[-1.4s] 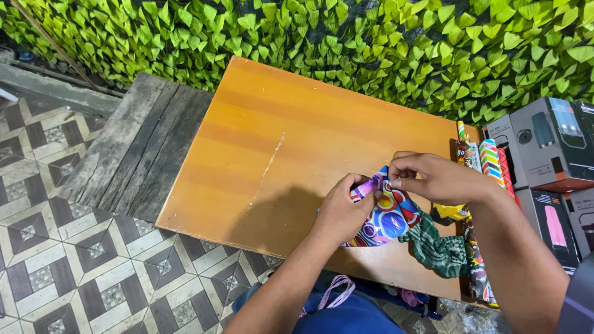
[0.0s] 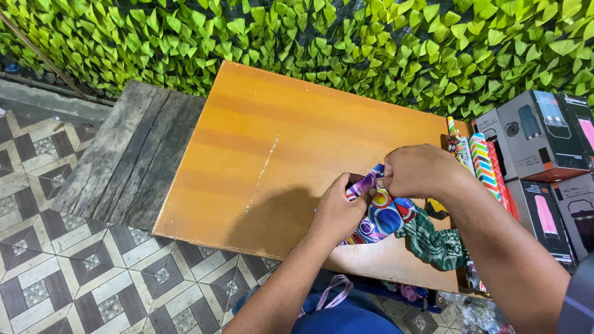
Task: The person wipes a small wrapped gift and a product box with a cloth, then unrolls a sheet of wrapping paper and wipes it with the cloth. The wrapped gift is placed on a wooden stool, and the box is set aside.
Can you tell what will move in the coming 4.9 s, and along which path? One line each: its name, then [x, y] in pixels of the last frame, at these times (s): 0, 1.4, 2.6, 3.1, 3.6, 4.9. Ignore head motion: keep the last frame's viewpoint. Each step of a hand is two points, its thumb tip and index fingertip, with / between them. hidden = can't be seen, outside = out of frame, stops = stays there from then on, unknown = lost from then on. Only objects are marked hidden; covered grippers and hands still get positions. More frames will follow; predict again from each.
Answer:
gift wrapped in colorful circle-patterned paper: [376, 210] [364, 213] [332, 179] [338, 170] [340, 168] [322, 177]
green plaid cloth: [433, 242] [433, 242] [397, 209] [299, 174] [302, 172] [350, 167]
left hand: [373, 192]/[365, 182] [352, 213]/[346, 188] [313, 220]/[271, 173] [311, 214]/[281, 173] [311, 213]/[283, 175] [303, 193]/[272, 187]
right hand: [383, 184]/[399, 182] [386, 204]/[373, 194] [409, 231]/[415, 229] [327, 195]/[320, 178] [316, 201]/[312, 184] [386, 169]/[379, 169]

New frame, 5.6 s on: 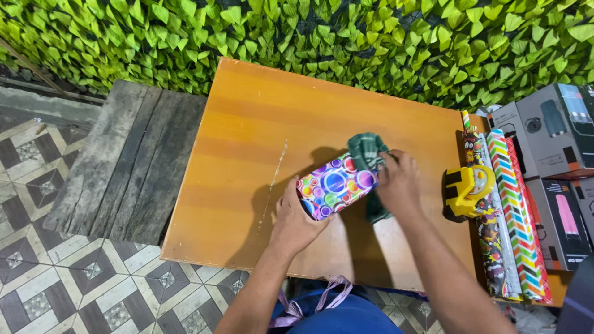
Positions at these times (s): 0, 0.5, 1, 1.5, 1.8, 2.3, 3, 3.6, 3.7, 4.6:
gift wrapped in colorful circle-patterned paper: [340, 182] [343, 182] [344, 202] [348, 188] [337, 194] [349, 185] [336, 187] [341, 191] [341, 187] [346, 179]
green plaid cloth: [369, 162] [356, 168] [376, 170] [309, 192] [366, 183] [318, 190] [369, 179] [373, 170] [345, 169] [309, 187]
left hand: [330, 219]/[296, 178] [331, 221]/[296, 179] [312, 190]/[289, 187] [314, 227]/[288, 183] [321, 229]/[292, 184] [319, 227]/[292, 186] [321, 212]/[276, 176] [329, 229]/[297, 184] [328, 228]/[297, 184] [322, 227]/[292, 183]
right hand: [380, 167]/[381, 154] [368, 180]/[369, 164] [384, 189]/[387, 174] [318, 216]/[315, 187] [376, 193]/[371, 166] [339, 206]/[330, 181] [383, 190]/[380, 167] [377, 178]/[375, 157] [356, 195]/[351, 170] [336, 209]/[320, 192]

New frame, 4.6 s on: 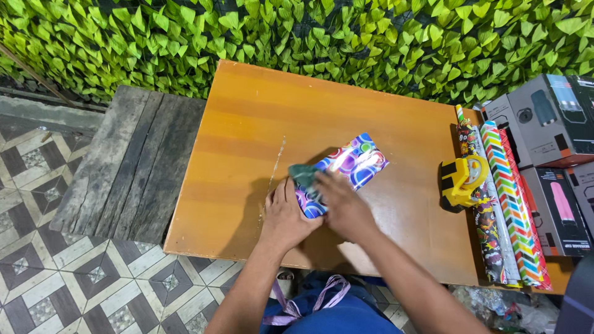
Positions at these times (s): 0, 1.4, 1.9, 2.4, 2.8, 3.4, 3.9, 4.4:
gift wrapped in colorful circle-patterned paper: [343, 171] [330, 173] [329, 175] [330, 169] [321, 178] [326, 175] [319, 179] [300, 191]
green plaid cloth: [307, 180] [365, 202] [392, 193] [284, 194] [352, 144] [326, 165] [393, 186] [390, 191]
left hand: [321, 218]/[291, 176] [324, 228]/[277, 190] [321, 228]/[274, 189] [313, 221]/[280, 187] [319, 224]/[278, 190] [319, 225]/[277, 190] [311, 229]/[264, 194] [271, 223]/[265, 215]
right hand: [335, 201]/[318, 184] [364, 223]/[373, 199] [396, 200]/[396, 194] [296, 214]/[291, 190] [360, 154]/[359, 137] [337, 179]/[333, 156] [392, 201]/[402, 185] [348, 214]/[359, 191]

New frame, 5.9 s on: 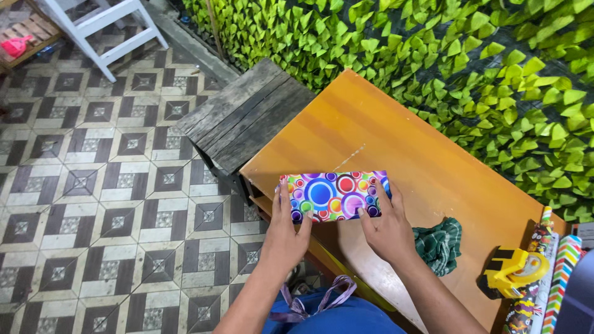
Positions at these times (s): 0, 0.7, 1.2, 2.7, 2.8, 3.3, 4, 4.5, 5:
gift wrapped in colorful circle-patterned paper: [335, 196] [265, 176] [203, 145] [213, 77] [216, 79] [193, 69] [202, 63] [210, 54] [212, 56]
left hand: [308, 216]/[279, 182] [246, 197]/[216, 163] [191, 169]/[168, 136] [202, 99]/[184, 64] [203, 102]/[192, 69] [185, 90]/[172, 52] [193, 87]/[183, 50] [199, 78]/[194, 46] [203, 74]/[203, 44]
right hand: [361, 211]/[381, 180] [301, 196]/[320, 161] [246, 167]/[275, 131] [254, 116]/[287, 85] [255, 120]/[280, 92] [235, 115]/[270, 91] [239, 107]/[277, 82] [244, 103]/[271, 81] [236, 111]/[261, 85]

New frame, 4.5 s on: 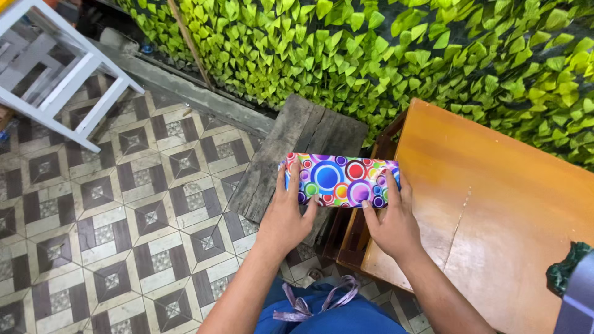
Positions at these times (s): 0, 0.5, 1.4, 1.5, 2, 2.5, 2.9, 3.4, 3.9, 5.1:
gift wrapped in colorful circle-patterned paper: [340, 180] [320, 169] [291, 175] [287, 179] [293, 178] [315, 162] [305, 170] [312, 154] [302, 153] [302, 153]
left hand: [315, 199]/[292, 159] [294, 176]/[278, 138] [261, 193]/[265, 173] [259, 199]/[263, 181] [258, 206]/[259, 194] [249, 210]/[249, 198] [255, 202]/[255, 191] [265, 205]/[262, 197] [273, 187]/[270, 162] [361, 244]/[345, 201]
right hand: [365, 204]/[391, 170] [336, 200]/[361, 166] [305, 201]/[318, 182] [303, 203]/[313, 184] [302, 199]/[305, 177] [326, 179]/[325, 160] [301, 194]/[298, 186] [295, 188]/[298, 169] [342, 204]/[368, 188] [457, 271]/[507, 248]

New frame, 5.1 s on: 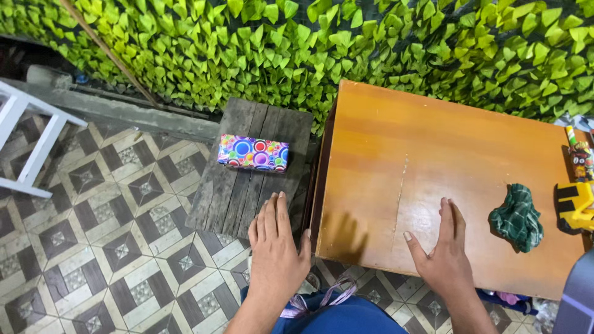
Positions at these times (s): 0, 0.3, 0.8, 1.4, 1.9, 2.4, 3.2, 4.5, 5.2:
left hand: [305, 233]/[278, 196] [301, 238]/[278, 212] [302, 246]/[282, 217] [341, 257]/[324, 230] [434, 257]/[421, 230] [474, 251]/[458, 212] [468, 237]/[455, 215] outside outside
right hand: [409, 234]/[448, 201] [411, 240]/[442, 212] [423, 268]/[459, 247] [450, 277]/[482, 256] [527, 273]/[553, 255] [552, 261]/outside [542, 257]/[570, 241] outside outside

